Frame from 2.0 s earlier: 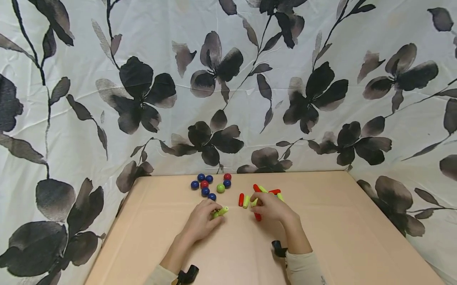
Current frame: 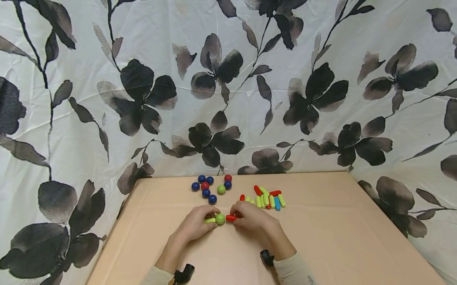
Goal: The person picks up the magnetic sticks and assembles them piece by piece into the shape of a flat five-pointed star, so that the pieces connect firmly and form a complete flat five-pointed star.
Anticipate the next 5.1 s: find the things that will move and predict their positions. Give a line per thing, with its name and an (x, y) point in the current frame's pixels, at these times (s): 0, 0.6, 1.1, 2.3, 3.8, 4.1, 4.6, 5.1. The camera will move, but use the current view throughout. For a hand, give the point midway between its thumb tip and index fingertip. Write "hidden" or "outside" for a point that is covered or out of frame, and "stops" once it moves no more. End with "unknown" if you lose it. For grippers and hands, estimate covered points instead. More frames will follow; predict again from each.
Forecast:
green magnetic ball: (220, 219) (215, 219) (210, 218) (203, 219) hidden hidden hidden hidden
red magnetic stick: (231, 218) (224, 221) (222, 218) (216, 219) (210, 219) stops
blue magnetic ball: (212, 199) (212, 199) (212, 199) (226, 209) (223, 218) stops
right hand: (231, 221) (224, 223) (223, 207) (220, 212) (218, 221) (222, 217) (234, 204) (236, 206)

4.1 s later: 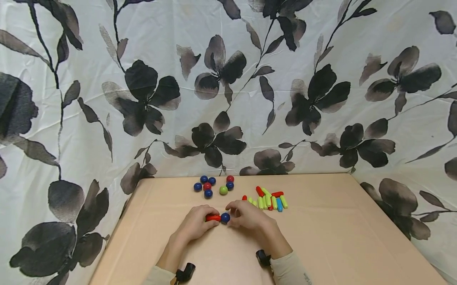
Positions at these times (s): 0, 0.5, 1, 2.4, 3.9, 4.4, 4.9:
blue magnetic ball: (225, 218) (225, 218) (226, 217) (225, 215) (214, 213) (214, 215) (213, 216)
red magnetic stick: (244, 199) (244, 199) (243, 204) (235, 213) (225, 216) (225, 217) (224, 220)
green magnetic ball: (224, 191) (224, 191) (224, 191) (224, 191) (224, 191) (223, 190) (232, 204)
right hand: (225, 218) (237, 204) (238, 206) (231, 217) (225, 201) (219, 193) (225, 209)

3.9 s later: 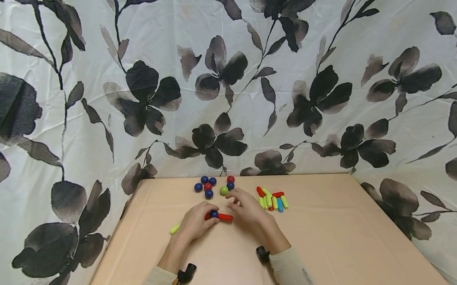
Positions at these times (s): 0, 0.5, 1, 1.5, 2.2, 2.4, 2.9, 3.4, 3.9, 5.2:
green magnetic ball: hidden hidden hidden hidden hidden hidden (196, 240) (198, 257) stops
lime green magnetic stick: (175, 230) (175, 230) (175, 230) (175, 230) (172, 230) (178, 237) (195, 255) (201, 275) stops
red magnetic stick: (208, 216) hidden hidden hidden hidden hidden (202, 230) (201, 243) stops
red magnetic stick: (225, 218) (225, 219) (224, 222) (223, 220) (222, 219) (220, 217) (219, 216) (219, 223) stops
green magnetic ball: (224, 191) (223, 192) (232, 206) (237, 220) (234, 220) (232, 218) (230, 215) (227, 219) stops
lime green magnetic stick: (250, 205) (250, 205) (250, 205) (250, 205) (250, 205) (250, 205) (250, 205) (250, 205) (250, 205) (240, 203)
right hand: (225, 203) (219, 195) (225, 210) (230, 225) (227, 224) (226, 221) (226, 216) (224, 220) (243, 200) (235, 207)

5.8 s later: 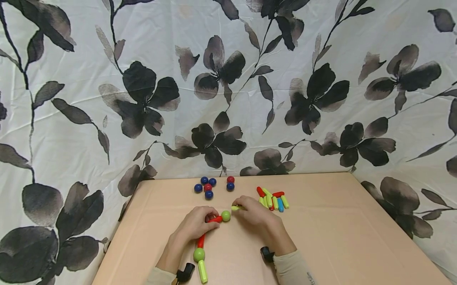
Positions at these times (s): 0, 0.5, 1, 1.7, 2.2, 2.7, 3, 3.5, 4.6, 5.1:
lime green magnetic stick: (203, 272) (203, 272) (203, 272) (204, 275) (211, 273) stops
red magnetic stick: (201, 241) (201, 241) (201, 241) (194, 245) (195, 248) stops
red magnetic stick: (216, 219) (216, 219) (215, 219) (208, 225) hidden hidden hidden hidden hidden hidden
green magnetic ball: (226, 216) (225, 215) (224, 215) (215, 218) (213, 218) (212, 218) (212, 219) (212, 220) (211, 217) (210, 216)
lime green magnetic stick: (236, 208) (234, 214) (234, 216) (226, 219) (222, 218) (222, 218) (222, 219) (222, 219) (222, 216) (221, 214)
blue magnetic ball: (230, 187) (230, 187) (230, 187) (230, 187) (230, 187) (230, 187) (229, 187) (232, 193) (234, 214) (232, 212)
right hand: (232, 211) (230, 217) (232, 220) (226, 221) (224, 220) (227, 197) (224, 189) (229, 198) (227, 218) (228, 214)

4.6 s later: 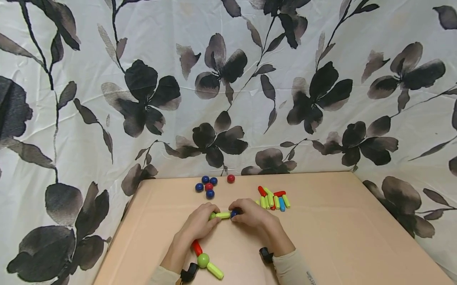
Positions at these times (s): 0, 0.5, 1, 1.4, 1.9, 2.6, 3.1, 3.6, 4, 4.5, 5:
green magnetic ball: (204, 260) (204, 260) (213, 257) (217, 261) (217, 261) (217, 261) (217, 261) (217, 261) (217, 261) (234, 261) (235, 261)
lime green magnetic stick: (215, 271) (215, 271) (227, 260) (231, 264) (231, 264) (231, 264) (231, 264) (231, 264) (231, 264) (248, 256) (247, 255)
red magnetic stick: (198, 248) (198, 248) (201, 248) (205, 253) (205, 253) (205, 253) (205, 253) (205, 253) (205, 253) (220, 261) (220, 262)
blue magnetic ball: hidden hidden (192, 240) (194, 245) (194, 245) (194, 245) (194, 245) (194, 245) (194, 245) (206, 259) (205, 263)
red magnetic stick: hidden hidden hidden (199, 236) (199, 236) (198, 237) (199, 237) (199, 237) (197, 236) (204, 244) (202, 247)
green magnetic ball: (213, 216) (211, 215) (204, 212) (205, 215) (206, 215) (206, 216) (208, 215) (208, 215) (205, 216) (205, 232) (202, 235)
lime green magnetic stick: (224, 215) (222, 213) (214, 209) (216, 211) (216, 211) (216, 211) (218, 212) (219, 212) (217, 214) (217, 218) (214, 219)
blue magnetic ball: (235, 213) (233, 211) (224, 204) (225, 206) (225, 206) (226, 206) (228, 207) (229, 209) (227, 211) (223, 215) (219, 215)
lime green magnetic stick: hidden hidden (257, 203) (257, 204) (255, 208) (247, 202) (240, 204) (240, 208) (237, 210) (233, 213) (229, 216)
left hand: (219, 218) (217, 216) (210, 213) (212, 216) (213, 216) (214, 216) (216, 217) (217, 217) (214, 217) (215, 220) (216, 223)
right hand: (228, 217) (229, 213) (248, 206) (251, 209) (250, 213) (245, 206) (238, 206) (237, 210) (236, 213) (233, 215) (228, 219)

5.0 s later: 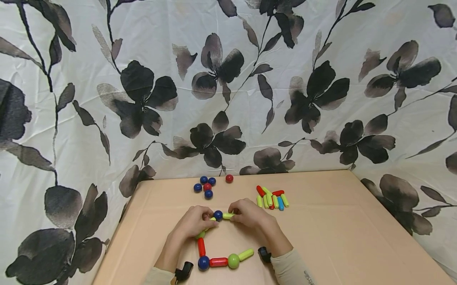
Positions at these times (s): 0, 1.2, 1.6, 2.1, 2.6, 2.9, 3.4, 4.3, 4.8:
green magnetic ball: (233, 260) (233, 260) (233, 260) (233, 260) (233, 260) (233, 260) (233, 260) (233, 256) (239, 238)
lime green magnetic stick: (246, 255) (246, 255) (246, 255) (246, 255) (246, 255) (246, 255) (246, 255) (242, 248) (241, 222)
red magnetic stick: (219, 262) (219, 262) (219, 262) (219, 262) (219, 262) (219, 262) (219, 262) (220, 259) (232, 250)
blue magnetic ball: (204, 263) (204, 263) (204, 263) (204, 263) (204, 263) (204, 263) (204, 263) (204, 264) (224, 265)
red magnetic stick: (201, 247) (201, 247) (201, 247) (201, 247) (201, 247) (201, 247) (201, 247) (200, 249) (212, 256)
green magnetic ball: (201, 235) (201, 235) (201, 235) (201, 235) (201, 235) (201, 235) (201, 235) (197, 236) (200, 248)
lime green magnetic stick: (213, 219) (212, 220) (213, 220) (212, 220) (212, 220) (212, 220) (212, 220) (205, 222) (203, 234)
blue magnetic ball: (218, 215) (217, 216) (218, 216) (218, 216) (218, 216) (218, 216) (217, 216) (211, 213) (205, 219)
lime green magnetic stick: (228, 216) (229, 221) (229, 221) (229, 221) (229, 221) (229, 221) (229, 220) (222, 216) (217, 218)
red magnetic ball: (229, 179) (227, 180) (229, 184) (241, 206) (242, 224) (241, 225) (240, 226) (234, 218) (228, 215)
left hand: (215, 223) (214, 223) (214, 224) (215, 223) (214, 223) (214, 223) (215, 223) (210, 215) (209, 220)
right hand: (227, 219) (224, 181) (227, 188) (238, 212) (239, 229) (238, 229) (241, 227) (244, 250) (232, 227)

